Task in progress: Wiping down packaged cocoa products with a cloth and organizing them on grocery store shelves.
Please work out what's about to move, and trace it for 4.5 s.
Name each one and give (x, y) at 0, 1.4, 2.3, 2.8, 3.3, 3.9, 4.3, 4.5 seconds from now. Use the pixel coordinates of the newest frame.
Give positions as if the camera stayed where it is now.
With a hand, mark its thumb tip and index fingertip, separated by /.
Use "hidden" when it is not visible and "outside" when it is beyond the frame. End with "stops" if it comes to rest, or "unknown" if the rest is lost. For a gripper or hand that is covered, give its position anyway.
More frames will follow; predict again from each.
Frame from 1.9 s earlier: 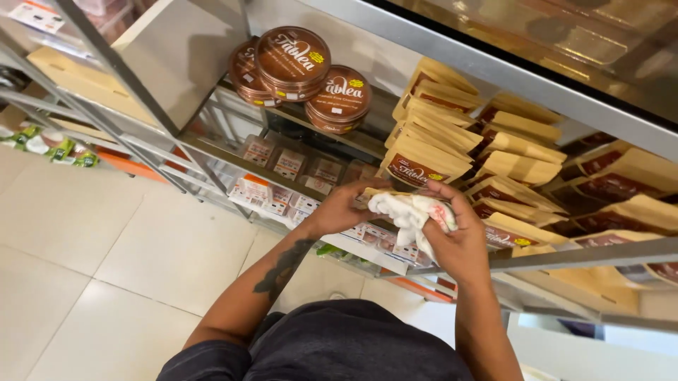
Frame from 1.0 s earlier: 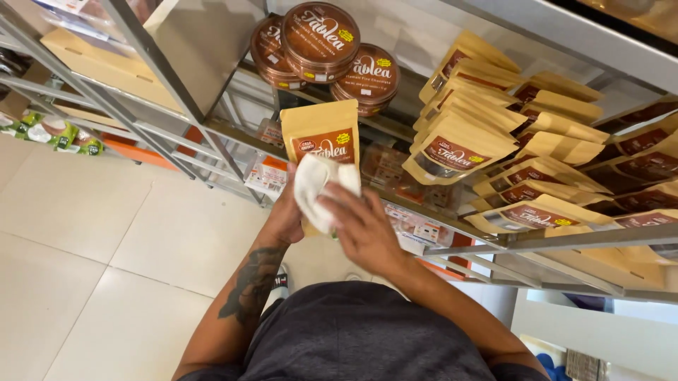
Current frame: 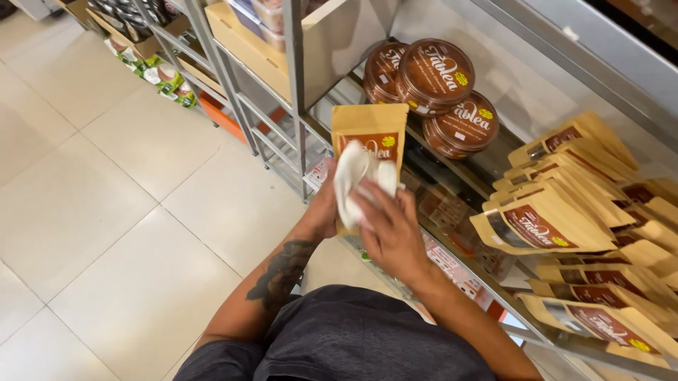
white cloth: (358, 178) (434, 202) (379, 154) (352, 218) (397, 212) (362, 166) (350, 164) (376, 150)
kraft Tablea pouch: (368, 161) (384, 176) (387, 182) (364, 152) (391, 154) (358, 86) (358, 78) (353, 74)
left hand: (335, 164)/(365, 161) (367, 178)/(372, 153) (374, 193)/(376, 163) (332, 151)/(354, 145) (373, 162)/(376, 146) (346, 117)/(347, 102) (338, 114)/(336, 95) (330, 113)/(328, 96)
right hand: (366, 224)/(355, 197) (443, 198)/(420, 169) (400, 186)/(386, 152) (380, 246)/(357, 226) (401, 197)/(405, 156) (362, 149)/(372, 112) (355, 152)/(362, 119) (380, 158)/(383, 134)

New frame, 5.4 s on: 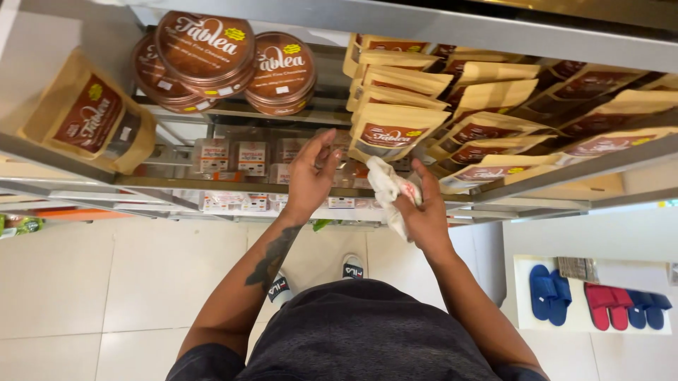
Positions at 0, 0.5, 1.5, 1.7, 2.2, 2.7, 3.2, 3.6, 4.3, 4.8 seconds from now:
white cloth: (392, 194) (388, 186) (337, 178) (308, 179) (308, 247) (347, 240) (325, 120) (332, 223) (240, 196) (218, 202)
kraft Tablea pouch: (392, 133) (388, 145) (305, 177) (321, 184) (277, 168) (257, 169) (292, 194) (223, 183) (157, 143) (136, 140)
left hand: (337, 154)/(332, 132) (359, 156)/(358, 144) (273, 177)/(310, 166) (289, 184)/(314, 173) (253, 177)/(281, 163) (247, 176)/(261, 160) (299, 212)/(296, 191) (242, 198)/(233, 175) (185, 169)/(168, 159) (162, 173)/(150, 158)
right hand: (397, 198)/(413, 161) (396, 189)/(419, 140) (365, 205)/(343, 178) (338, 200)/(318, 170) (344, 254)/(317, 242) (367, 243)/(342, 227) (341, 164)/(320, 138) (319, 206)/(300, 188) (216, 173)/(216, 127) (195, 179)/(203, 130)

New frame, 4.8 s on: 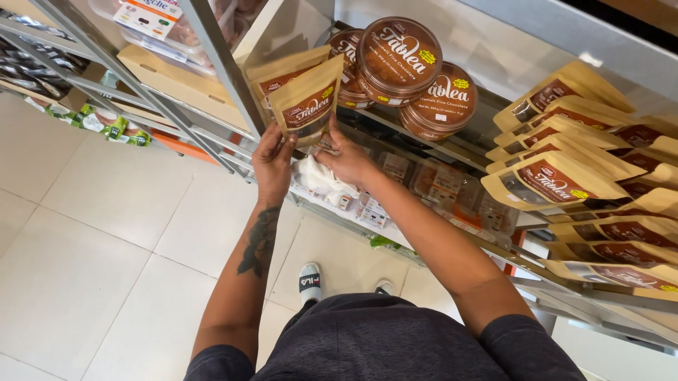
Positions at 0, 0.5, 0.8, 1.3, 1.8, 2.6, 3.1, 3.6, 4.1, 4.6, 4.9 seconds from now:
white cloth: (321, 181) (356, 180) (407, 213) (488, 221) (483, 225) (423, 213) (455, 178) (463, 167) (447, 260) (422, 205) (379, 194)
kraft Tablea pouch: (309, 106) (308, 89) stops
kraft Tablea pouch: (549, 182) (549, 182) (549, 182) (549, 182) (541, 178) (439, 189) (426, 206) (421, 211) (408, 188) (386, 152) (355, 131)
left hand: (294, 137)/(290, 121) (285, 155)/(268, 137) (373, 186)/(372, 169) (478, 167)/(481, 142) (477, 179)/(476, 164) (399, 203)/(402, 189) (393, 205)/(398, 194) (388, 204)/(397, 195) (386, 201)/(384, 175) (371, 166)/(369, 150) (351, 167)/(344, 146)
right hand: (314, 153)/(334, 113) (362, 163)/(356, 150) (426, 197)/(416, 186) (506, 210)/(546, 198) (501, 215)/(532, 194) (422, 247)/(425, 222) (447, 213)/(443, 201) (446, 198)/(449, 170) (450, 250)/(432, 218) (419, 182)/(428, 139) (368, 172)/(380, 127)

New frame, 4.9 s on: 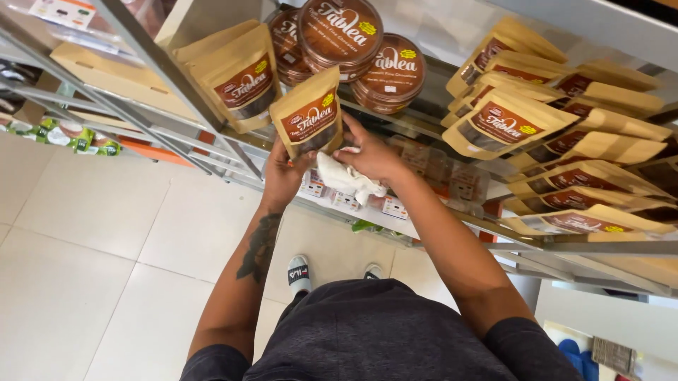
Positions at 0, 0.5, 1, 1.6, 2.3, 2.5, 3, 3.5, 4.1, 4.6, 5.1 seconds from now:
white cloth: (347, 178) (320, 173) (314, 167) (411, 201) (455, 188) (442, 207) (393, 219) (235, 269) (186, 314) (338, 262) (370, 237)
kraft Tablea pouch: (310, 116) (286, 115) (280, 109) (255, 103) stops
kraft Tablea pouch: (505, 124) (505, 124) (505, 124) (505, 124) (503, 140) (471, 160) (326, 235) (204, 333) (218, 327) (230, 315) (272, 219)
left hand: (314, 154)/(304, 133) (286, 144)/(263, 125) (282, 142)/(262, 126) (377, 161)/(376, 146) (456, 145)/(452, 127) (431, 169)/(424, 153) (308, 233)/(315, 210) (208, 311)/(215, 276) (229, 311)/(229, 284) (250, 294)/(242, 268) (284, 213)/(273, 197)
right hand: (333, 157)/(342, 112) (306, 149)/(316, 108) (301, 141)/(313, 102) (420, 183)/(429, 168) (466, 173)/(510, 151) (450, 192)/(481, 161) (395, 216)/(389, 189) (263, 285)/(230, 264) (226, 320)/(184, 321) (306, 240)/(292, 255) (372, 216)/(361, 209)

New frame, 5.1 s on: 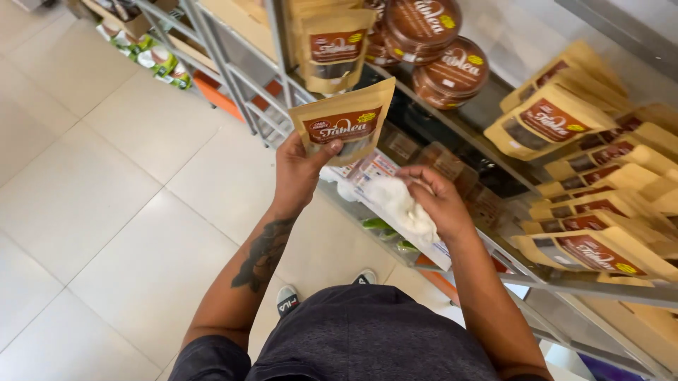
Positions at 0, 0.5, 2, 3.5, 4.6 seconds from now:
white cloth: (397, 205) (384, 154) (371, 149) (494, 171) (468, 243)
kraft Tablea pouch: (342, 125) (373, 86) (375, 61) stops
kraft Tablea pouch: (546, 122) (546, 122) (546, 122) (538, 139) (460, 239)
left hand: (338, 143)/(331, 127) (365, 105)/(361, 86) (354, 107)/(340, 81) (508, 133)/(507, 126) (435, 225)/(446, 229)
right hand: (407, 186)/(398, 177) (386, 130)/(408, 89) (378, 128)/(407, 95) (517, 160)/(564, 153) (475, 264)/(495, 242)

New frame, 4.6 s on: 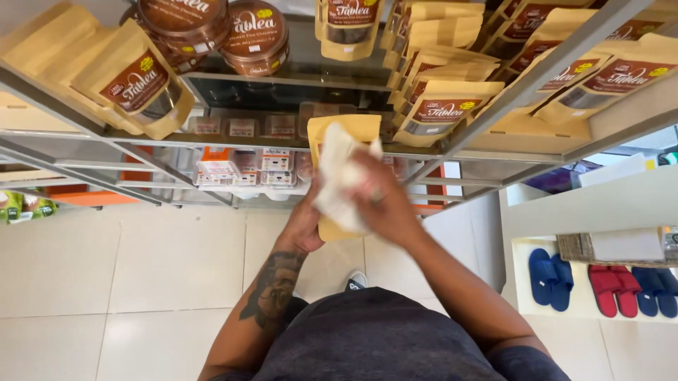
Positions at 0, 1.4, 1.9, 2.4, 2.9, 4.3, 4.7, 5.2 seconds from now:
white cloth: (341, 175) (364, 197) (359, 197) (267, 141) (251, 133) (360, 92) (360, 95) (357, 113)
kraft Tablea pouch: (343, 175) (311, 152) (290, 151) (215, 118) (195, 102) hidden hidden hidden
kraft Tablea pouch: (349, 21) (349, 21) (349, 21) (349, 21) (349, 21) (349, 21) (363, 15) (334, 38)
left hand: (320, 179)/(339, 173) (306, 174)/(300, 149) (291, 172)/(279, 149) (218, 138)/(205, 129) (202, 138)/(178, 123) (339, 51)/(322, 28) (356, 51)/(336, 26) (331, 80)/(324, 63)
right hand: (359, 186)/(360, 157) (376, 173)/(354, 164) (338, 168)/(335, 144) (252, 107)/(256, 108) (234, 99)/(236, 91) (344, 108)/(351, 90) (340, 113)/(349, 96) (345, 136)/(345, 123)

